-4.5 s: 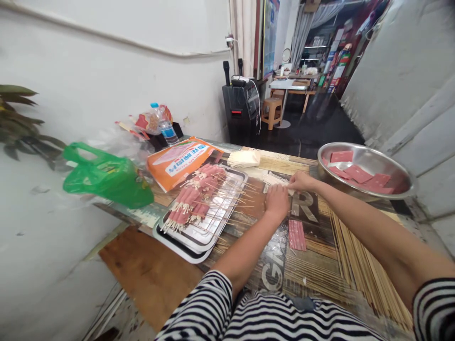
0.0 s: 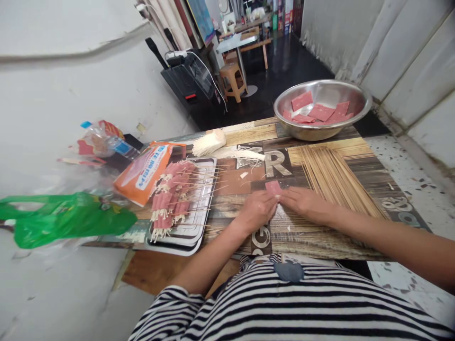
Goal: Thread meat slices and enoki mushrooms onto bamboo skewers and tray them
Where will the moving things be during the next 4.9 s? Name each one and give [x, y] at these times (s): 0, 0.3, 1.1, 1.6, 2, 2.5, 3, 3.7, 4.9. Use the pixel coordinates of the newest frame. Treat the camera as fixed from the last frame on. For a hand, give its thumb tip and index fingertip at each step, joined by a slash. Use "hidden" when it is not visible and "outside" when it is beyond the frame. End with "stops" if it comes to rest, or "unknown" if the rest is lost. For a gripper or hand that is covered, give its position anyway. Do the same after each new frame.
left hand: [281, 206]/[281, 201] [278, 201]/[279, 198] [273, 196]/[278, 196] [275, 201]/[276, 196] [276, 197]/[272, 201] [276, 196]/[274, 198] [275, 195]/[271, 193] [274, 195]/[275, 199] [274, 190]/[274, 189]
right hand: [283, 203]/[276, 201] [278, 196]/[275, 198] [280, 204]/[273, 199] [275, 199]/[273, 197] [277, 199]/[273, 197] [272, 196]/[277, 199] [278, 195]/[280, 196] [275, 195]/[274, 193] [270, 190]/[276, 192]

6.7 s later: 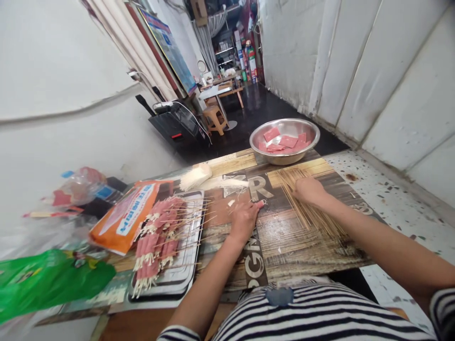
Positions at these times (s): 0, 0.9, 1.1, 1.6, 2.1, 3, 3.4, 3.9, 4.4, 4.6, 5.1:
pink meat slice: [259, 205] [260, 204] [259, 204] [259, 203] [260, 203] [259, 202] [259, 202] [259, 203] [270, 185] stops
bamboo skewer: hidden [277, 222] [277, 221] [277, 221] [277, 220] [274, 219] [271, 215] [267, 210] [285, 185] [287, 184] [297, 187]
left hand: [260, 207]/[263, 206] [262, 205]/[263, 205] [262, 204]/[262, 206] [262, 205]/[261, 206] [262, 203]/[261, 209] [262, 204]/[261, 207] [262, 205]/[262, 206] [257, 208]/[262, 204] [271, 181]/[269, 189] [272, 191]/[270, 194] [259, 211]/[260, 211]
right hand: [296, 190]/[298, 189] [297, 236]/[288, 232] [296, 236]/[289, 231] [295, 236]/[288, 231] [294, 238]/[288, 232] [291, 236]/[284, 230] [284, 226]/[277, 224] [274, 217]/[271, 218] [288, 185]/[292, 188] [288, 176]/[291, 179] [284, 145]/[281, 146]

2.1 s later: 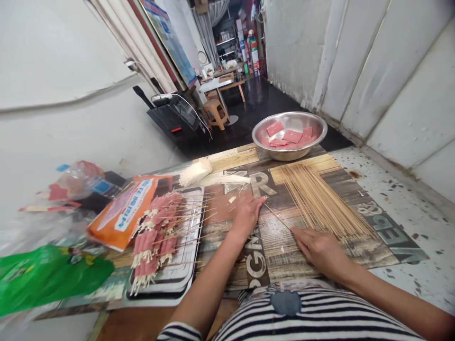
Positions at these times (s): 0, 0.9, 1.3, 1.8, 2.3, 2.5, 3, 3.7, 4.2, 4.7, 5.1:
pink meat slice: [262, 200] [261, 199] [261, 199] [261, 200] [272, 181] stops
pink meat slice: hidden hidden hidden hidden hidden hidden hidden [277, 125] [271, 183] [275, 214] [275, 214]
bamboo skewer: [279, 219] [277, 217] [273, 213] [269, 208] [289, 182] [291, 181] [301, 184] [301, 184] hidden hidden hidden
left hand: [264, 201]/[262, 206] [264, 202]/[263, 205] [264, 203]/[264, 204] [258, 205]/[264, 202] [274, 178]/[272, 186] [275, 188]/[272, 192] [262, 209]/[262, 209] [259, 210]/[263, 209] [251, 206]/[254, 199] stops
right hand: [298, 237]/[290, 231] [294, 235]/[287, 229] [287, 224]/[280, 222] [276, 215]/[273, 215] [292, 182]/[296, 186] [293, 173]/[295, 176] [288, 140]/[284, 141] [277, 120]/[280, 125] [269, 183]/[275, 186] [259, 176]/[260, 176] [245, 179]/[248, 177]

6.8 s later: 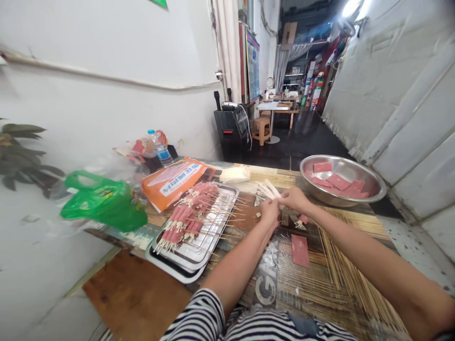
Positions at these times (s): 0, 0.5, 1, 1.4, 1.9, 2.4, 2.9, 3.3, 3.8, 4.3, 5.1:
small bundle of enoki mushrooms: [272, 189] [287, 175] [281, 162] [298, 204] [267, 189] [257, 188] [271, 204] [290, 224] [297, 229] [306, 235] [302, 251]
long clump of enoki mushrooms: [265, 194] [265, 194] [264, 193] [266, 197] [272, 205] [269, 198] stops
right hand: [278, 201]/[284, 205] [289, 188]/[290, 193] [297, 166]/[297, 170] [310, 199]/[312, 206] [277, 187]/[275, 188] [278, 200]/[278, 199] [276, 198]/[272, 197] [301, 229]/[300, 234] [304, 230]/[310, 238] [306, 231]/[306, 236] [306, 254]/[302, 256]

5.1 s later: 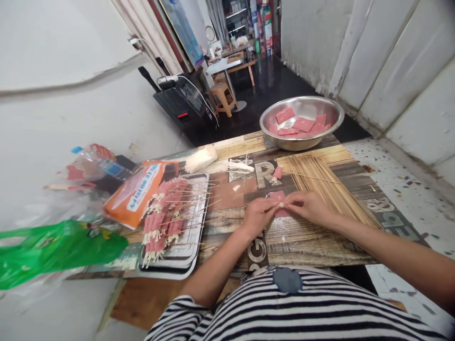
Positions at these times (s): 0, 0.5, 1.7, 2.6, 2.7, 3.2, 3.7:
right hand: [284, 206]/[282, 208] [286, 214]/[279, 214] [282, 204]/[285, 208] [284, 213]/[279, 212] [283, 213]/[278, 212] [277, 206]/[271, 209] [276, 205]/[279, 209]

